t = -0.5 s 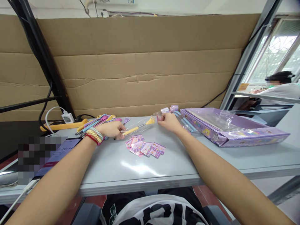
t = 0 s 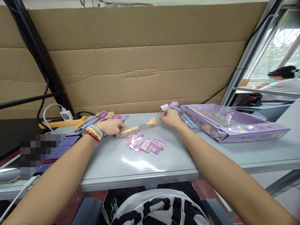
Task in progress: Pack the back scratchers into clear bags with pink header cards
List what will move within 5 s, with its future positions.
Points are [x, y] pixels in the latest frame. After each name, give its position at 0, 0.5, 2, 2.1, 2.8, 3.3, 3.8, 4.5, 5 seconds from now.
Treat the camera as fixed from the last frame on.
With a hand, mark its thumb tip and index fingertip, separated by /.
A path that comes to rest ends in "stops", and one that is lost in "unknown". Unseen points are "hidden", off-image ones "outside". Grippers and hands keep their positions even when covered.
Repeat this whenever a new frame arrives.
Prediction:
pink header card: [163, 114] [161, 116] [170, 113] [169, 112] [169, 111] [169, 111] [165, 111] [161, 113] [161, 112]
right hand: [163, 119]/[164, 118] [158, 122]/[162, 121] [166, 116]/[166, 111] [166, 114]/[165, 110] [166, 112]/[168, 108] [166, 113]/[166, 109] [164, 113]/[169, 109] [162, 117]/[162, 114] [163, 106]/[159, 110]

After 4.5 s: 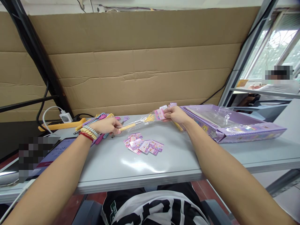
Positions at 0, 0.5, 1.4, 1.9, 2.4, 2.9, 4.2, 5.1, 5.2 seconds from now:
yellow back scratcher in clear bag: [140, 122] [141, 121] [142, 103] [140, 105] [163, 102] [181, 115] hidden [181, 116] [181, 116]
pink header card: [159, 114] [160, 113] [145, 79] [137, 79] [164, 83] [173, 104] hidden [173, 104] [173, 104]
left hand: [121, 135]/[119, 135] [122, 134]/[120, 135] [142, 129]/[139, 127] [147, 130]/[141, 120] [142, 127]/[139, 119] [141, 130]/[139, 127] [135, 130]/[136, 129] [139, 139]/[134, 137] [140, 137]/[134, 135]
right hand: [161, 118]/[161, 115] [162, 108]/[158, 112] [141, 127]/[142, 126] [141, 126]/[142, 127] [163, 113]/[165, 114] [186, 119]/[188, 120] unknown

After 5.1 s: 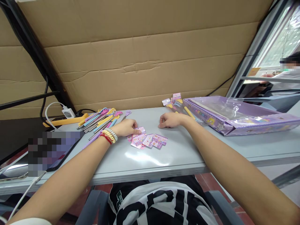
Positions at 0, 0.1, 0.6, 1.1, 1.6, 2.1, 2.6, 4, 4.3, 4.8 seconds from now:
pink header card: [141, 131] [141, 130] [146, 125] [155, 124] [155, 124] [154, 127] [155, 133] stops
pink back scratcher with metal shaft: hidden hidden hidden hidden hidden [116, 111] [147, 117] [160, 108] [159, 109] [161, 109]
left hand: [142, 133]/[137, 132] [143, 132]/[137, 130] [143, 124]/[140, 122] [112, 120]/[109, 121] [113, 120]/[109, 121] [113, 117]/[112, 117] [136, 118]/[137, 121] [146, 122]/[139, 130] [141, 119]/[135, 124] [109, 128]/[104, 126]
right hand: [161, 128]/[163, 127] [160, 127]/[162, 126] [150, 123]/[150, 126] [156, 125]/[157, 126] [157, 124]/[158, 125] [154, 129]/[151, 125] [151, 118]/[152, 115] [158, 103]/[159, 106] [155, 102]/[154, 110] [156, 102]/[158, 110]

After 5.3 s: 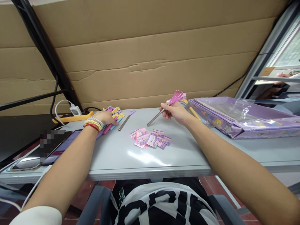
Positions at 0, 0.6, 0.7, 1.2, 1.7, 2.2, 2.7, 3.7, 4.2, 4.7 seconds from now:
pink back scratcher with metal shaft: [164, 109] [163, 107] [164, 106] [164, 106] [162, 109] [163, 116] [164, 115] [160, 117] [158, 115] [161, 119]
pink handle grip: [107, 129] [137, 120] [137, 119] [139, 117] [138, 117] [142, 121] [143, 122] [143, 122] [144, 121] [148, 123]
left hand: [119, 123]/[111, 121] [142, 121]/[136, 125] [142, 120]/[137, 124] [144, 117]/[145, 114] [144, 117]/[141, 120] [146, 122]/[140, 123] [149, 122]/[144, 126] [147, 122]/[143, 124] [148, 123]/[149, 121] [146, 126]/[151, 122]
right hand: [158, 104]/[161, 110] [166, 99]/[162, 105] [166, 99]/[162, 105] [166, 99]/[162, 106] [169, 98]/[172, 103] [167, 110]/[170, 115] [172, 108]/[172, 111] [163, 112]/[166, 117] [161, 119]/[161, 115] [165, 121]/[167, 121]

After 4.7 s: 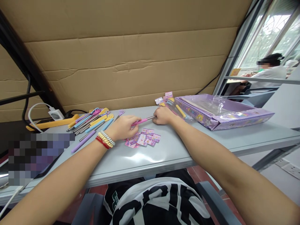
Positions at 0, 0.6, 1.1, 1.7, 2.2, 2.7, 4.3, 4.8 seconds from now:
pink back scratcher with metal shaft: [150, 118] [152, 119] [147, 121] [147, 116] [144, 116] [139, 115] [131, 120] [131, 121]
pink handle grip: [138, 122] [139, 123] [140, 124] [134, 119] [133, 119] [132, 117] hidden hidden
left hand: [136, 126]/[141, 122] [146, 141]/[152, 121] [138, 130]/[144, 119] [137, 121]/[136, 121] [134, 119]/[133, 120] [136, 117]/[134, 121] [131, 119]/[129, 125] [132, 121]/[130, 127]
right hand: [154, 119]/[156, 119] [152, 121]/[154, 122] [149, 123]/[148, 123] [155, 116]/[156, 116] [149, 117]/[152, 115] [144, 118]/[145, 116] unknown

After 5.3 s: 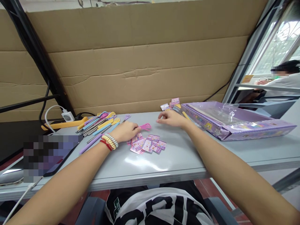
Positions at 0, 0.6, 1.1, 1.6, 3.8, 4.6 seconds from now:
pink back scratcher with metal shaft: [140, 128] [142, 129] [143, 129] [142, 128] [137, 126] [135, 123]
empty clear plastic bag: hidden hidden hidden hidden [209, 106] [153, 115]
left hand: [142, 128]/[136, 135] [143, 131]/[141, 135] [140, 130]/[141, 134] [139, 129]/[137, 132] [135, 128]/[134, 130] [133, 124]/[131, 128]
right hand: [156, 122]/[159, 122] [153, 129]/[153, 130] [156, 128]/[155, 130] [155, 126]/[158, 129] [212, 112]/[219, 109] [157, 118]/[156, 110]

